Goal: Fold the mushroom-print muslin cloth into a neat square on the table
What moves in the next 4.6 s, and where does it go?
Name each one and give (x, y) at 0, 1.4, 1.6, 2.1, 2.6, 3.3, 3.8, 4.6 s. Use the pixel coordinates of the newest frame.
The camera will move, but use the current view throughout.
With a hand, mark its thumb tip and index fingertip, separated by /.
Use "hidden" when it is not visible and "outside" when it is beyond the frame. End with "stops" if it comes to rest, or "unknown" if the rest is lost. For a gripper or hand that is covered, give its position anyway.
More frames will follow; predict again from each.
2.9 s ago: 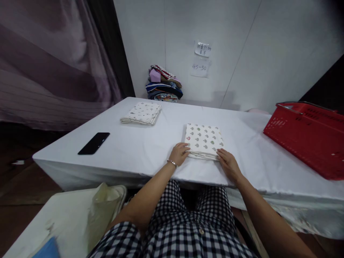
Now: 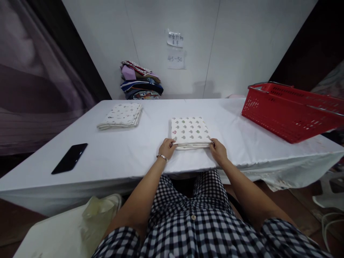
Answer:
left hand: (176, 145)/(175, 143) (182, 143)/(185, 141) (186, 145)/(186, 140) (186, 144)/(188, 142) (189, 144)/(191, 141) (188, 146)/(190, 145) stops
right hand: (212, 144)/(210, 140) (210, 144)/(209, 139) (210, 144)/(209, 138) (211, 145)/(207, 140) (206, 144)/(203, 140) (206, 146)/(202, 144) (202, 148)/(199, 144) (201, 147)/(199, 144)

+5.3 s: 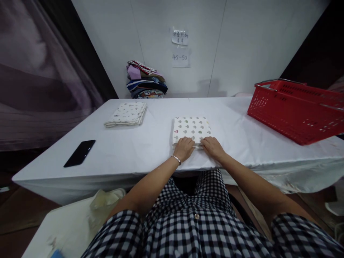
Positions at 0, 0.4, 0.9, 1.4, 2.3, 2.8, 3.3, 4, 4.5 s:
left hand: (194, 148)/(193, 146) (193, 150)/(193, 151) (191, 150)/(192, 150) (187, 147)/(188, 144) (190, 146)/(192, 146) (189, 151)/(189, 149) (188, 150)/(188, 150) (197, 153)/(196, 140) (198, 154)/(196, 142)
right hand: (203, 145)/(200, 144) (198, 144)/(196, 142) (198, 146)/(195, 144) (198, 148)/(195, 144) (200, 149)/(195, 146) (201, 151)/(196, 147) (201, 152)/(196, 148) (196, 130)/(191, 126) (193, 130)/(194, 125)

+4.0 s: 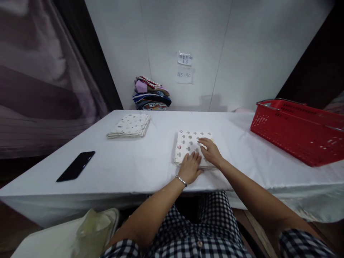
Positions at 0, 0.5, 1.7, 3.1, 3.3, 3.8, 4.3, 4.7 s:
white mushroom-print muslin cloth: (193, 146) (193, 147) (199, 145) stops
left hand: (203, 171)/(202, 157) (204, 172)/(202, 159) (192, 157)/(190, 153) (187, 164)/(190, 160) (185, 160)/(187, 156) (189, 154)/(189, 156) stops
right hand: (202, 145)/(197, 142) (197, 145)/(198, 140) (216, 145)/(215, 141) (192, 153)/(192, 154) (193, 153)/(192, 152) (193, 152)/(192, 152) (190, 159)/(189, 154) (192, 155)/(191, 151)

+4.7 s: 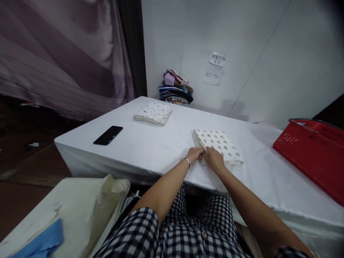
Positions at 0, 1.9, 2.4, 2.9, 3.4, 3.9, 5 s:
left hand: (203, 151)/(204, 153) (204, 145)/(203, 146) (201, 145)/(200, 145) (202, 142)/(201, 144) (202, 142)/(201, 143) (201, 142)/(199, 144) (206, 154)/(206, 154)
right hand: (207, 154)/(206, 150) (211, 151)/(209, 149) (212, 150)/(211, 149) (208, 153)/(206, 150) (225, 138)/(226, 141) (226, 140)/(227, 143) (229, 144)/(230, 148)

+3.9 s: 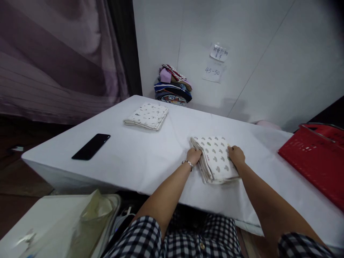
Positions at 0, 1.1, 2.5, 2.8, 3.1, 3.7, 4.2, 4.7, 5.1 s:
left hand: (201, 152)/(199, 153) (207, 167)/(207, 166) (204, 169)/(203, 170) (203, 161)/(201, 164) (203, 160)/(200, 162) (200, 153)/(197, 154) (197, 151)/(197, 151) (196, 151)/(195, 153) (195, 149)/(194, 153)
right hand: (229, 147)/(230, 150) (232, 152)/(233, 156) (231, 159)/(235, 160) (208, 159)/(205, 153) (207, 159)/(204, 154) (209, 153)/(208, 147) (208, 153)/(207, 147) (200, 152)/(198, 148) (198, 154)/(197, 149)

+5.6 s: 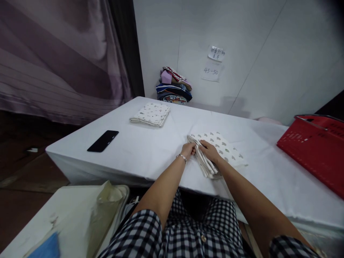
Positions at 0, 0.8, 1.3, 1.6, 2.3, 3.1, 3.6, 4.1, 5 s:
left hand: (197, 144)/(195, 146) (196, 145)/(195, 147) (195, 142)/(193, 143) (194, 142)/(193, 144) (193, 142)/(192, 144) (192, 141)/(192, 143) (192, 137)/(191, 143) stops
right hand: (200, 147)/(197, 142) (201, 147)/(198, 143) (200, 145)/(198, 143) (200, 144)/(198, 144) (212, 177)/(210, 166) (214, 175)/(210, 170) (209, 176)/(206, 168) (211, 180)/(205, 171) (234, 157)/(234, 154)

